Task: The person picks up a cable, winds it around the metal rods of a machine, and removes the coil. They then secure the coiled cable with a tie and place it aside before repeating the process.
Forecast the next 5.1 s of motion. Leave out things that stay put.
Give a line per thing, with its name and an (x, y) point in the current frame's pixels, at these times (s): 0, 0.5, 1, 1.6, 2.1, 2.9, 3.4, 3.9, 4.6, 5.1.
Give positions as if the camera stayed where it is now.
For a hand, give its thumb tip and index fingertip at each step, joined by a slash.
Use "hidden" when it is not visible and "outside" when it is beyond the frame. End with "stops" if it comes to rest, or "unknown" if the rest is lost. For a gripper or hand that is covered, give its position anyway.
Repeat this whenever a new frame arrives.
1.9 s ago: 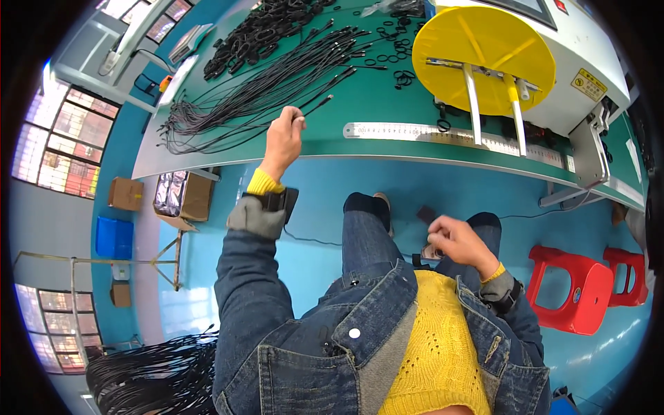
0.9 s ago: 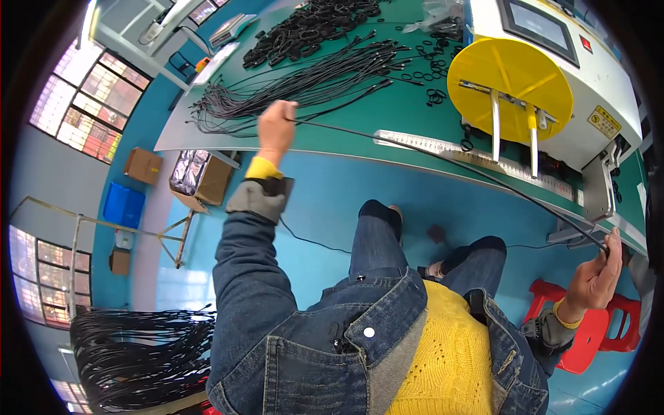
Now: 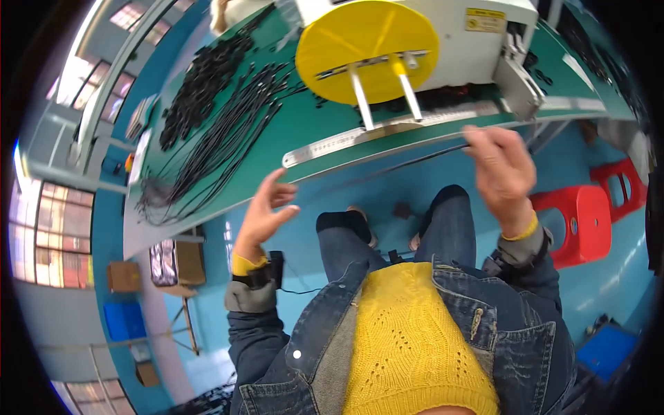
black cable: (399, 166) (377, 86) (370, 69) (368, 78) (382, 90) (390, 94) (400, 101) (407, 198) (396, 213) (375, 221)
left hand: (292, 206)/(283, 173) (355, 100)/(355, 93) (351, 81)/(353, 77) (348, 107)/(346, 95) (362, 118)/(360, 95) (383, 104)/(362, 68) (397, 111)/(382, 102) (401, 194)/(389, 190) (415, 213)/(410, 226) (390, 227)/(387, 233)
right hand: (478, 145)/(470, 128) (421, 93)/(424, 86) (426, 94)/(431, 94) unknown

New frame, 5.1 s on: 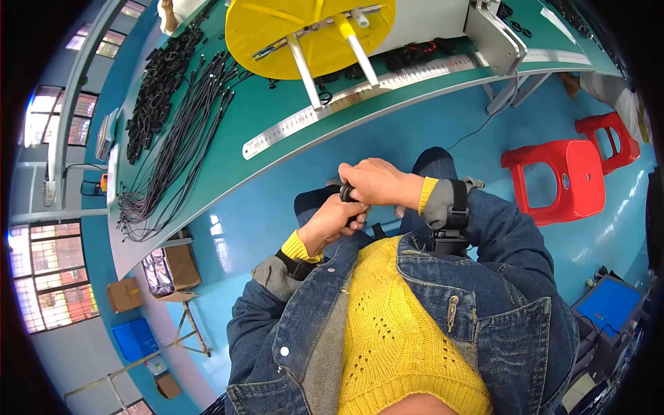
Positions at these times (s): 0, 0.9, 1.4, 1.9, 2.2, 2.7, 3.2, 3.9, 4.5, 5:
black cable: (348, 199) (309, 107) (288, 110) (319, 160) (357, 181) (343, 184) (347, 186) (363, 188) (327, 205) hidden
small black loop tie: hidden hidden (362, 95) (348, 199) (377, 166) (346, 191) (353, 189) hidden hidden hidden
left hand: (365, 203)/(362, 210) (331, 108)/(329, 113) (316, 107)/(314, 111) (335, 159)/(336, 160) (369, 189)/(369, 189) (357, 200)/(370, 173) (320, 153)/(359, 170) (384, 213)/(381, 199) (332, 190)/(350, 211) (178, 157)/(177, 157)
right hand: (354, 191)/(348, 178) (354, 91)/(355, 88) (368, 98)/(365, 104) (367, 189)/(361, 197) (378, 176)/(367, 152) (378, 164)/(373, 159) (365, 186)/(364, 179) (352, 175)/(366, 171) (373, 174)/(381, 186) (389, 204)/(397, 207)

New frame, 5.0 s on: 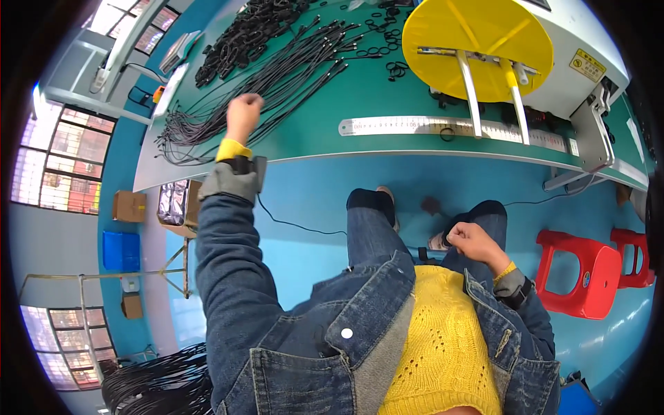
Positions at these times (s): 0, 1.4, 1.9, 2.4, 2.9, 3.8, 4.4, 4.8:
black cable: hidden (493, 115) (475, 55) (459, 61) (480, 96) (489, 96) (496, 107) (498, 109)
left hand: (262, 100)/(260, 99) (460, 119)/(462, 108) (457, 62)/(454, 54) (434, 79)/(432, 68) (446, 109)/(448, 91) (472, 109)/(461, 67) (490, 116)/(488, 89) (495, 116)/(489, 99)
right hand: (449, 238)/(453, 244) (537, 144)/(543, 131) (501, 83)/(508, 94) (504, 175)/(508, 180) (489, 197)/(490, 198) (482, 127)/(522, 76) (490, 122)/(518, 93) (491, 115)/(505, 97)

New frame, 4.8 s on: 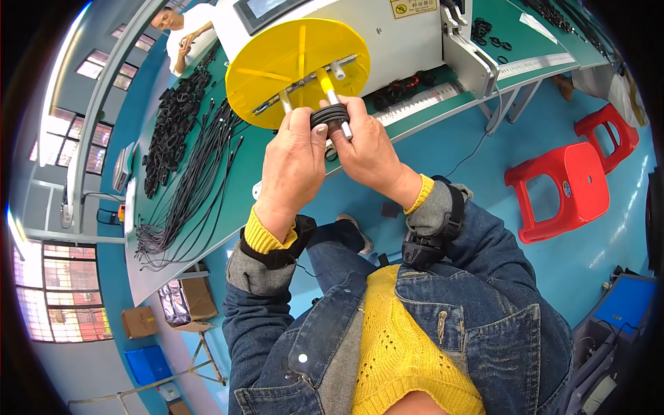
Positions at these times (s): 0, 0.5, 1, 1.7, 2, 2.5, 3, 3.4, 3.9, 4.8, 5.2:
black cable: (328, 116) (353, 180) (356, 218) (360, 235) (356, 229) (326, 218) (321, 203) (341, 211) (357, 207) (317, 232) hidden
small black loop tie: (331, 154) (331, 154) (331, 154) (331, 154) (331, 154) (328, 156) (341, 199) (364, 201) hidden hidden hidden
left hand: (322, 126)/(312, 116) (351, 198)/(340, 182) (364, 211)/(373, 215) (375, 231)/(377, 244) (371, 235)/(371, 241) (346, 216)/(343, 220) (339, 200)/(341, 201) (362, 215)/(360, 214) (367, 214)/(357, 195) (331, 244)/(329, 250) (226, 171)/(218, 170)
right hand: (327, 125)/(335, 99) (361, 171)/(362, 163) (365, 204)/(366, 196) (375, 223)/(371, 215) (360, 228)/(359, 221) (340, 178)/(331, 166) (344, 197)/(347, 205) (370, 208)/(363, 209) (353, 226)/(348, 197) (365, 253)/(375, 248) (369, 256)/(376, 248)

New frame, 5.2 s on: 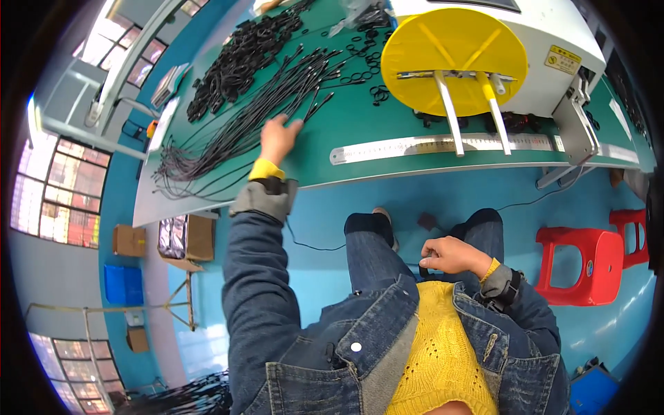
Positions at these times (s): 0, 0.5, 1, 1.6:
black cable: (259, 154) (330, 145) (477, 151) (466, 103)
left hand: (296, 122)/(285, 118) (329, 145)/(329, 139) (441, 164)/(441, 160) (434, 105)/(435, 111)
right hand: (422, 265)/(428, 258) (458, 216)/(468, 185) (517, 167)/(532, 149) (500, 110)/(508, 101)

